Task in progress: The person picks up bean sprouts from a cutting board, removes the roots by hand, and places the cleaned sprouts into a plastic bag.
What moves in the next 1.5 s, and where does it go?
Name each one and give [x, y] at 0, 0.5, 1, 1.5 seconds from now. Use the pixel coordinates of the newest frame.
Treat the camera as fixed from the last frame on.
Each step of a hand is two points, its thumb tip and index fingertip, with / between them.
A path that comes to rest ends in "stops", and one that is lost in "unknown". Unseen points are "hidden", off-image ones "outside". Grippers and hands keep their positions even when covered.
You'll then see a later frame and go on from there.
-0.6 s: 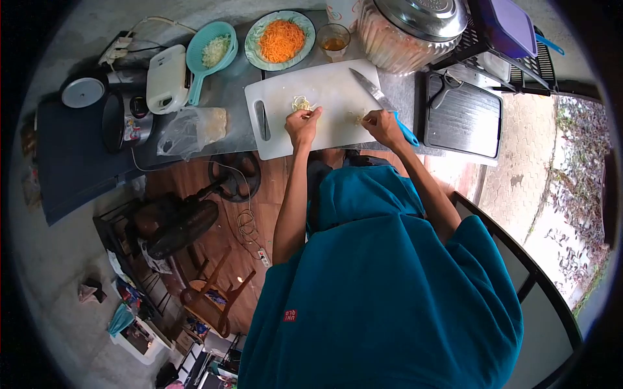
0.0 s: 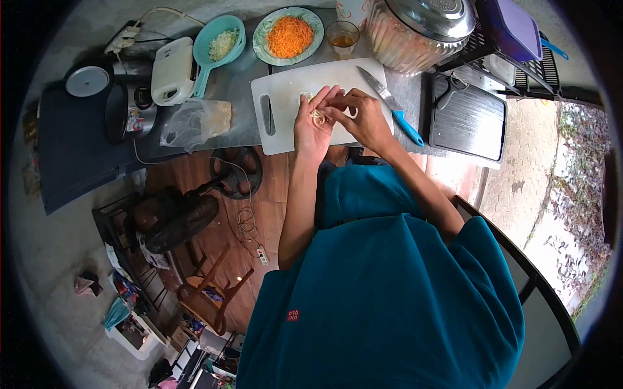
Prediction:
handful of bean sprouts: [317, 117] [310, 118] [304, 115] [288, 127]
left hand: [300, 95]/[329, 87] [291, 98]/[312, 85] [281, 104]/[301, 96] [269, 116]/[281, 109]
right hand: [333, 113]/[333, 105] [320, 125]/[322, 115] [318, 112]/[319, 108] [319, 104]/[316, 102]

